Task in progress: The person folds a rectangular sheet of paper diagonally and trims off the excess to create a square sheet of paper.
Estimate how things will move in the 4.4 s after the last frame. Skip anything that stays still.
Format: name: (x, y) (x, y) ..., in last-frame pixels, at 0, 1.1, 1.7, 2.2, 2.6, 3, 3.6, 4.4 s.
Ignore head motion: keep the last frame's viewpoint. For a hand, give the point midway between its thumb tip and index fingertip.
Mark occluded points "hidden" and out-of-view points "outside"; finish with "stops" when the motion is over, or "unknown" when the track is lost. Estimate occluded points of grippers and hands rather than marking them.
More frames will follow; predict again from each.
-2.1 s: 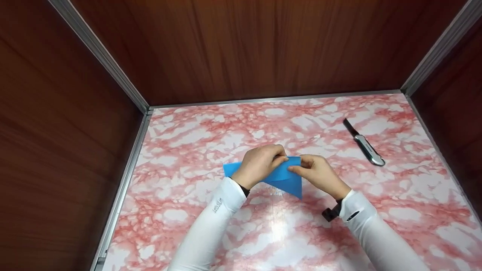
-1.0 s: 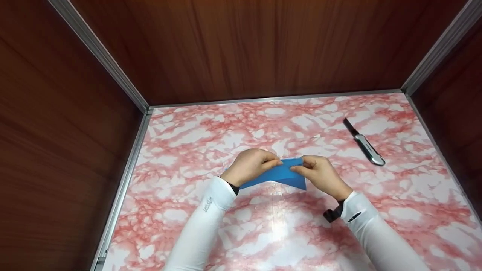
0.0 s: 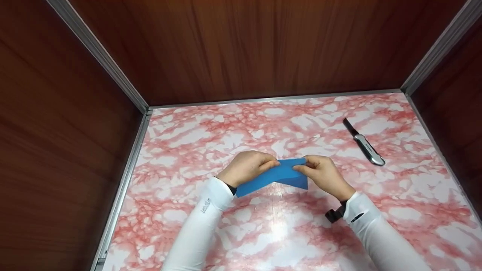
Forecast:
blue sheet of paper: (276, 173) (276, 171) (278, 168) (280, 168) (281, 167) (282, 167) (287, 165) (287, 165)
left hand: (281, 164) (271, 163) (269, 162) (270, 160) (267, 160) (264, 159) (258, 159) (254, 155)
right hand: (298, 165) (307, 166) (307, 164) (309, 165) (310, 163) (314, 165) (322, 165) (325, 166)

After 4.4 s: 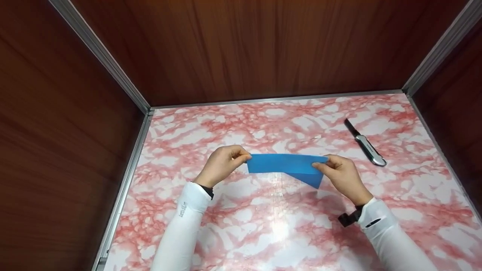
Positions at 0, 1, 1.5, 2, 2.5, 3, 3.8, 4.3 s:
blue sheet of paper: (288, 166) (277, 169) (279, 176) (279, 175) (280, 173) (278, 171) stops
left hand: (255, 156) (279, 157) (294, 161) (295, 156) (297, 154) (293, 154) (286, 155) (282, 155)
right hand: (326, 166) (304, 169) (293, 168) (299, 156) (300, 152) (297, 156) stops

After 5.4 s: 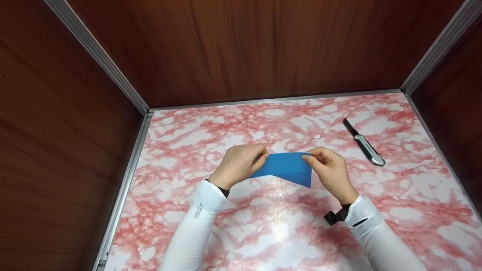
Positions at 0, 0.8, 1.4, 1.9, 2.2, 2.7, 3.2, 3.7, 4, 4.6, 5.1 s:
left hand: (270, 155) (260, 152) (251, 153) (252, 151) (248, 149) (250, 147) (250, 146) (277, 170) (294, 190) (293, 190) (289, 185)
right hand: (307, 154) (314, 152) (321, 150) (323, 150) (320, 151) (317, 152) (312, 156) (306, 164) (309, 167) (298, 179) (297, 185)

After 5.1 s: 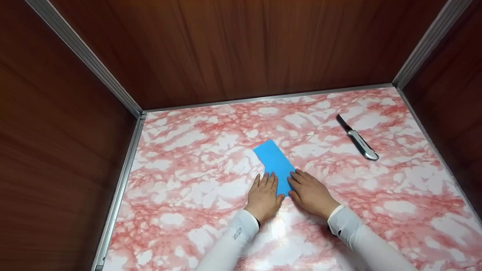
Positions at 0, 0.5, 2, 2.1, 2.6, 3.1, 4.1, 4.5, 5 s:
black and silver utility knife: (358, 139) (358, 139) (358, 140) (357, 140) (336, 151) (321, 168) (318, 171) stops
right hand: (292, 183) (287, 189) (353, 143) (352, 143) (335, 157) (324, 176) (323, 170) stops

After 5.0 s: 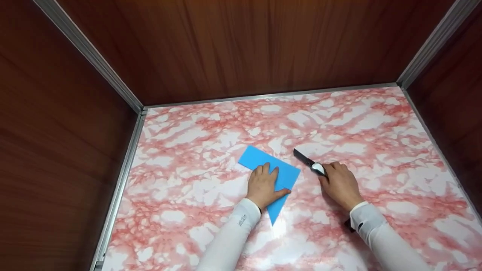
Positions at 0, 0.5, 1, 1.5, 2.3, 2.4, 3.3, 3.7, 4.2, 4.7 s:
black and silver utility knife: (321, 171) (322, 173) (327, 176) (331, 180) (320, 175) (319, 175) (320, 176) (320, 178) (318, 181) (317, 181)
right hand: (323, 169) (326, 170) (329, 173) (335, 177) (324, 172) (323, 172) (321, 175) (320, 178) stops

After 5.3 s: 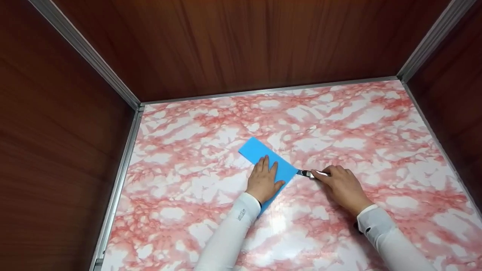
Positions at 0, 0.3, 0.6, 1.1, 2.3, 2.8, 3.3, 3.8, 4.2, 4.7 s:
black and silver utility knife: (319, 175) (320, 174) (319, 174) (315, 178) (314, 178) (315, 175) (315, 176) (309, 178) (309, 178) (312, 173)
right hand: (320, 174) (321, 173) (321, 174) (317, 178) (315, 177) (318, 175) (318, 176) (311, 178) (310, 177) (315, 173)

